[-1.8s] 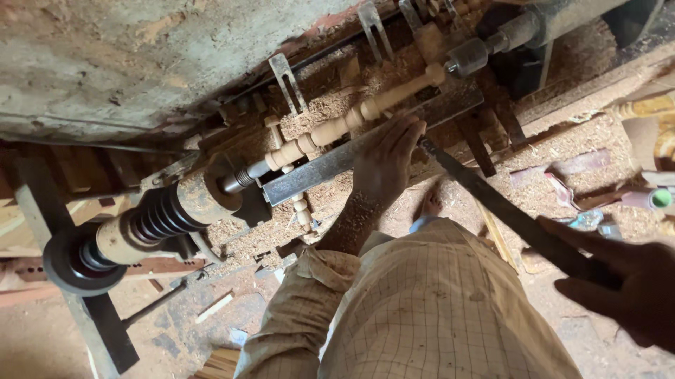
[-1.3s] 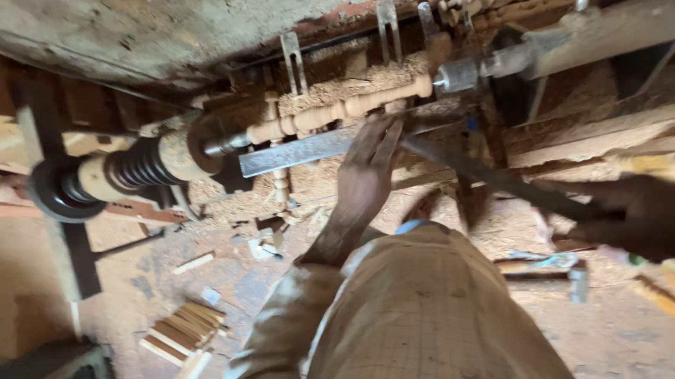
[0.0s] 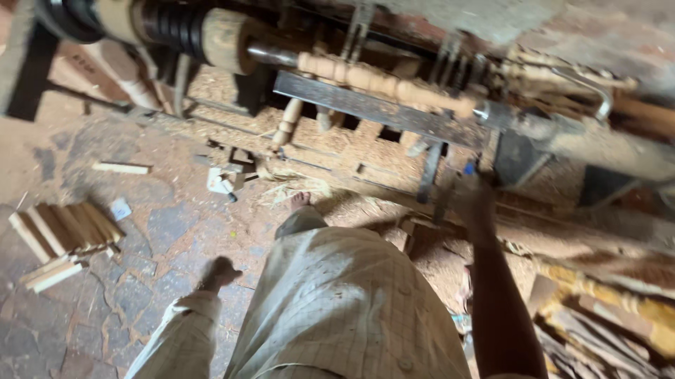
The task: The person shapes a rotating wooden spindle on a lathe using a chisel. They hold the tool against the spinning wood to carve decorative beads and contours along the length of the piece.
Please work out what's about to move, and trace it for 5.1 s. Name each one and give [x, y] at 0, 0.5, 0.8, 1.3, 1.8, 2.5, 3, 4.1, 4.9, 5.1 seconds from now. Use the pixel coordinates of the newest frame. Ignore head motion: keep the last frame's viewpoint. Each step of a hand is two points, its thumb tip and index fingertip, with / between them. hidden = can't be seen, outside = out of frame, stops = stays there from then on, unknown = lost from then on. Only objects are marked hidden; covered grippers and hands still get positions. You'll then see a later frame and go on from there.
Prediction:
wide flat chisel with blue band: [469, 167] [454, 235] [403, 238] [339, 201] [305, 181] [316, 175] [350, 172] [359, 167] [291, 162] [297, 167]
left hand: [255, 271]/[236, 267] [275, 230]/[270, 224] [283, 166]/[285, 156] [296, 171]/[307, 149] [319, 149]/[332, 136] [319, 145]/[334, 128] [338, 155]/[348, 122] [348, 133]/[357, 119] [302, 128]/[326, 117] [306, 128]/[328, 120]
right hand: [454, 172]/[462, 176] [447, 245]/[437, 256] [392, 273]/[419, 245] [328, 226]/[358, 197] [286, 224]/[328, 186] [295, 213]/[335, 180] [351, 216]/[367, 173] [364, 218]/[369, 156] [258, 200]/[308, 154] [268, 208]/[310, 157]

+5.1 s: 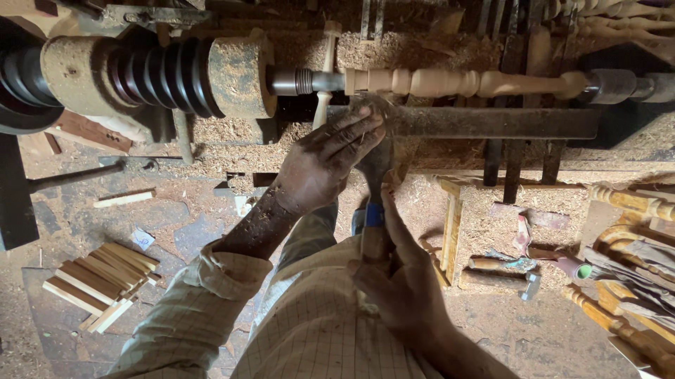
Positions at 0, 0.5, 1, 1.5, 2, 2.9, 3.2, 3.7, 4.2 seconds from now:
wide flat chisel with blue band: [374, 211] [426, 206] [469, 180] [405, 210] [441, 207] [432, 202] [417, 208] [394, 207] [370, 196]
left hand: [352, 145]/[382, 132] [393, 158]/[399, 132] [403, 154]/[409, 119] [378, 147]/[398, 134] [402, 161]/[415, 128] [396, 143]/[414, 126] [405, 158]/[428, 135] [403, 153]/[425, 134] [395, 151]/[419, 135]
right hand: [356, 268]/[380, 189] [434, 268]/[425, 187] [505, 231]/[469, 167] [401, 267]/[416, 195] [449, 268]/[441, 187] [431, 263]/[439, 183] [404, 264]/[426, 190] [351, 245]/[399, 184] [325, 229]/[389, 181]

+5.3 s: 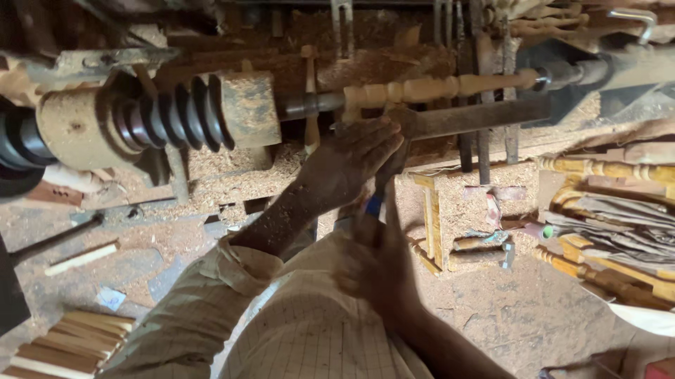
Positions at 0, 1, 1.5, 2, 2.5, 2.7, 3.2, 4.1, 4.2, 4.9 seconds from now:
wide flat chisel with blue band: [376, 203] [392, 200] [417, 204] [441, 200] [408, 205] [388, 205] [439, 208] [446, 197] stops
left hand: [378, 157]/[402, 139] [393, 160]/[412, 136] [403, 153]/[423, 136] [414, 152]/[431, 129] [401, 155]/[421, 135] [402, 155]/[418, 135] [403, 157]/[424, 140] [405, 164]/[417, 133] [406, 165]/[417, 133] [405, 159]/[421, 130]
right hand: [341, 250]/[390, 187] [368, 239]/[407, 184] [402, 247]/[423, 177] [444, 249]/[443, 174] [390, 250]/[415, 181] [361, 245]/[399, 180] [437, 239]/[442, 192] [456, 228]/[443, 178] [458, 229]/[443, 178] [452, 228]/[445, 179]

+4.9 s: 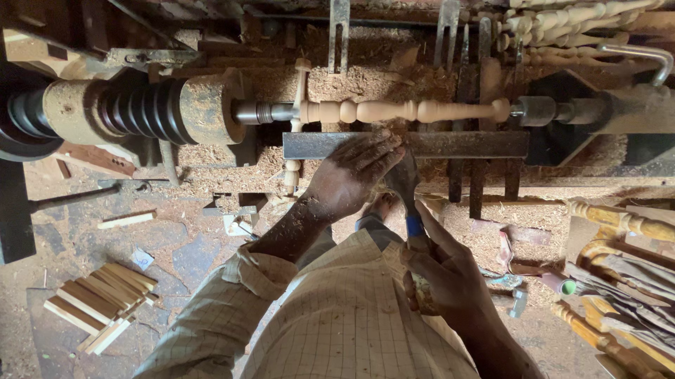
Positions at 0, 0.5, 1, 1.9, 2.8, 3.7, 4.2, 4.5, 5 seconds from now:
wide flat chisel with blue band: [413, 221] [446, 222] [471, 206] [471, 214] [423, 230] [445, 228] [444, 224] [454, 223] [419, 219]
left hand: [383, 178]/[400, 151] [419, 190]/[419, 150] [422, 187]/[421, 146] [420, 184]/[427, 152] [419, 178]/[441, 156] [426, 177]/[444, 159] [421, 196]/[435, 153] [427, 183]/[446, 156] [397, 121]/[408, 89]
right hand: [409, 256]/[418, 205] [450, 262]/[458, 218] [497, 248]/[488, 203] [488, 252]/[483, 213] [402, 265]/[432, 232] [433, 280]/[460, 221] [436, 273]/[454, 203] [454, 276]/[465, 216] [425, 236]/[420, 222]

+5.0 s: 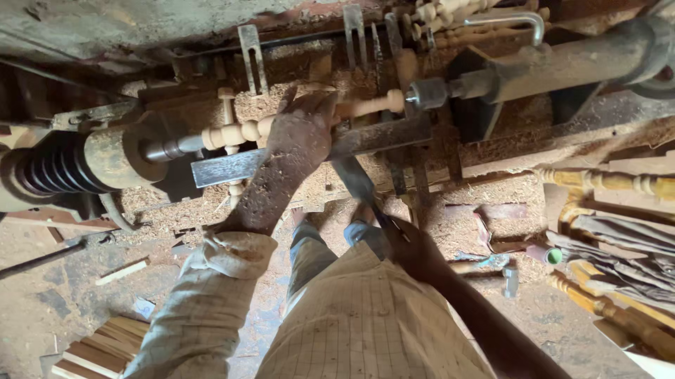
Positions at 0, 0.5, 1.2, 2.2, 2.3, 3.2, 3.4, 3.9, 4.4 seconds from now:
long dark metal turning gouge: [417, 153] [417, 153] hidden [487, 164] [501, 204] [417, 272] [428, 274] [395, 275] [355, 281]
wide flat chisel with blue band: [380, 216] [331, 92] stops
left hand: [327, 127]/[332, 94] [333, 124]/[338, 94] [340, 269]/[336, 250] [366, 223]/[367, 203] [362, 224]/[364, 200] [374, 175]/[383, 161] [369, 169]/[380, 154] [361, 163]/[375, 150] [362, 155]/[380, 142]
right hand: [386, 231]/[382, 218] [389, 171]/[394, 149] [436, 158]/[426, 156] [460, 206]/[457, 211] [481, 245]/[479, 249] outside/[458, 334] outside/[480, 343] [411, 378]/[437, 345] [335, 369]/[369, 343]

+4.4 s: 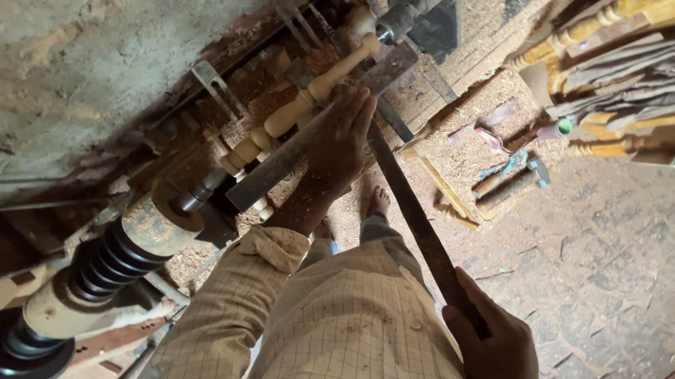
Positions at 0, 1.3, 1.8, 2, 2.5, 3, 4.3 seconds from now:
long dark metal turning gouge: [420, 226] hidden hidden hidden [484, 178] [514, 113] [449, 199]
right hand: [448, 311]/[463, 273] [362, 242]/[384, 214] [416, 197]/[446, 169] [442, 169]/[473, 136] [523, 230]/[519, 198] [584, 182]/[570, 151] [474, 286]/[497, 247]

